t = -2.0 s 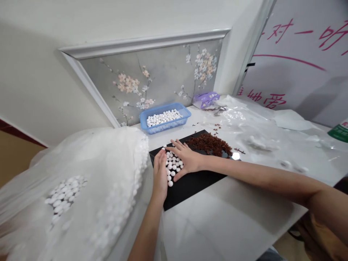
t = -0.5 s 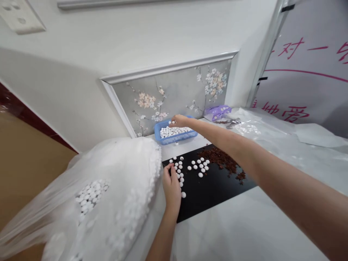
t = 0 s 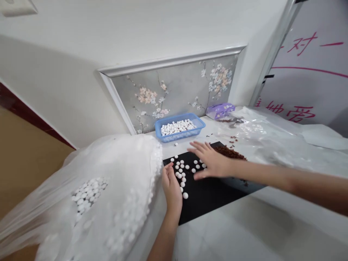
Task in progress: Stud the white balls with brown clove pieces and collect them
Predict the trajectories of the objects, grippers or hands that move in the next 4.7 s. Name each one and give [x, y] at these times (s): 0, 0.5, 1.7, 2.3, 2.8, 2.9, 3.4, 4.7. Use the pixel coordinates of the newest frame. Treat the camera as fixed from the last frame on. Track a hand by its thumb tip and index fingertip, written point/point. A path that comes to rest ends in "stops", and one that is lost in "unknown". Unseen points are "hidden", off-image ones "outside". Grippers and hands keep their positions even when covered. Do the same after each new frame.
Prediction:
handful of white balls: [181, 174] [181, 174] [181, 174] [181, 174] [181, 174] [181, 174] [181, 174] [180, 181]
left hand: [170, 167]/[173, 164] [170, 167]/[173, 164] [171, 168]/[173, 165] [171, 167]/[174, 165] [172, 167]/[174, 166] [172, 167]/[174, 166] [171, 168]/[174, 166] [160, 171]/[162, 164]
right hand: [193, 174]/[187, 148] [191, 175]/[187, 164] [170, 120]/[176, 119] [206, 163]/[209, 160] [199, 163]/[202, 161] [199, 162]/[201, 160] [181, 133]/[182, 129] [183, 199]/[169, 164]

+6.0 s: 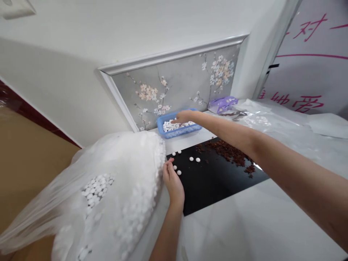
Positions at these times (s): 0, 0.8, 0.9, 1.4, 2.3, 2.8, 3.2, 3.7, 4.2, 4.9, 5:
handful of white balls: hidden hidden hidden hidden hidden hidden hidden [116, 182] [112, 166] [105, 142] [111, 131]
left hand: [169, 163]/[173, 159] [170, 163]/[174, 159] [170, 163]/[174, 159] [165, 164]/[166, 163] [169, 164]/[171, 163] [171, 164]/[169, 160] [172, 168]/[173, 172] [168, 170]/[171, 175] [176, 169]/[176, 172] [175, 172]/[176, 170] [175, 172]/[177, 169]
right hand: [170, 120]/[177, 119] [176, 129]/[181, 127] [173, 107]/[177, 106] [177, 174]/[171, 151] [170, 111]/[176, 109] [135, 200]/[137, 193] [107, 187]/[110, 186] [113, 189]/[117, 181] [100, 175]/[109, 175] [92, 149]/[103, 152] [98, 140]/[109, 145]

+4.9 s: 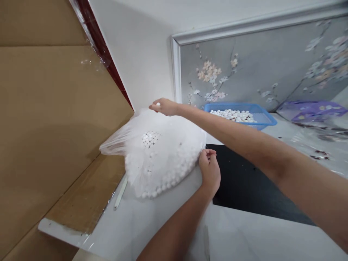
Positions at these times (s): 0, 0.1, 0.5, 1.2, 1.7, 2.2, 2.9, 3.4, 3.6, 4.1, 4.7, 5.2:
handful of white balls: [158, 105] [166, 96] [216, 135] [218, 134] [227, 132] stops
white ball: hidden hidden hidden hidden [230, 146] [228, 148] [226, 150] [250, 159] [245, 157] [249, 159] [251, 160] [254, 163]
left hand: [213, 156]/[216, 154] [213, 156]/[216, 154] [213, 154]/[216, 153] [212, 152]/[216, 151] [213, 151]/[216, 150] [233, 159]/[240, 154] [230, 150]/[229, 150] [253, 160]/[249, 157] [251, 158]/[245, 155] [253, 159]/[249, 156] [254, 161]/[252, 156] [256, 164]/[256, 160]
right hand: [150, 107]/[157, 112] [158, 99]/[164, 107] [211, 136]/[213, 133] [215, 138]/[215, 130] [240, 129]/[234, 128] [269, 129]/[265, 127] [263, 160]/[257, 157] [265, 160]/[260, 159] [262, 161]/[256, 156] [259, 158]/[255, 159] [261, 158]/[257, 163] [263, 162]/[263, 165]

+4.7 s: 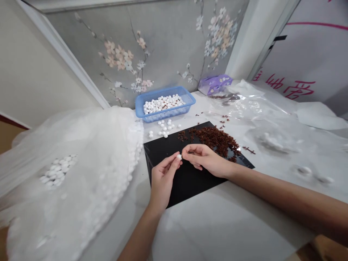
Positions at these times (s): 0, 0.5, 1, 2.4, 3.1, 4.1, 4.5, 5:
white ball: hidden hidden hidden [160, 158] [165, 154] [174, 156] stops
left hand: [180, 159]/[179, 152] [182, 160]/[182, 155] [177, 156]/[181, 156] [162, 157]/[162, 152] [166, 155]/[165, 150] [174, 157]/[176, 153] [175, 158]/[177, 153] [172, 156]/[174, 153]
right hand: [183, 155]/[183, 158] [184, 158]/[188, 158] [183, 160]/[183, 154] [179, 128]/[180, 128] [185, 142]/[180, 140] [179, 151]/[177, 153] [178, 151]/[177, 154] [176, 159]/[174, 154]

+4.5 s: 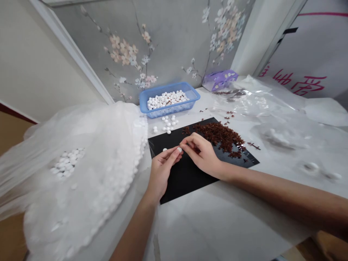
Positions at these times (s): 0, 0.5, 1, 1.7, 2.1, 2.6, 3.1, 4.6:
brown clove piece: [181, 146] [178, 148] [178, 148] [174, 145] hidden hidden hidden hidden
left hand: [180, 151]/[181, 147] [177, 150]/[178, 147] [177, 150]/[178, 147] [173, 148]/[175, 145] [179, 155]/[179, 154] [176, 152]/[173, 146] [176, 150]/[170, 149] [183, 154]/[182, 150]
right hand: [183, 145]/[182, 147] [180, 152]/[178, 147] [179, 151]/[177, 148] [179, 143]/[176, 139] [171, 133]/[169, 131] [180, 151]/[179, 150] [194, 136]/[188, 133] [183, 144]/[185, 147]

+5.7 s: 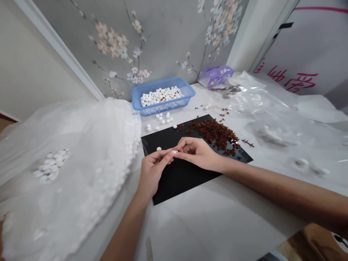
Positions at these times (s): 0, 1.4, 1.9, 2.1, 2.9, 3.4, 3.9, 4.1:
brown clove piece: hidden hidden hidden hidden [180, 146] [178, 150] [179, 152] [179, 153]
right hand: [174, 155]/[178, 153] [186, 123]/[187, 122] [177, 153]/[177, 152] [181, 149]/[180, 148] [181, 146]/[182, 148] [179, 150]/[181, 152] [179, 154]/[183, 153] [180, 156]/[184, 154]

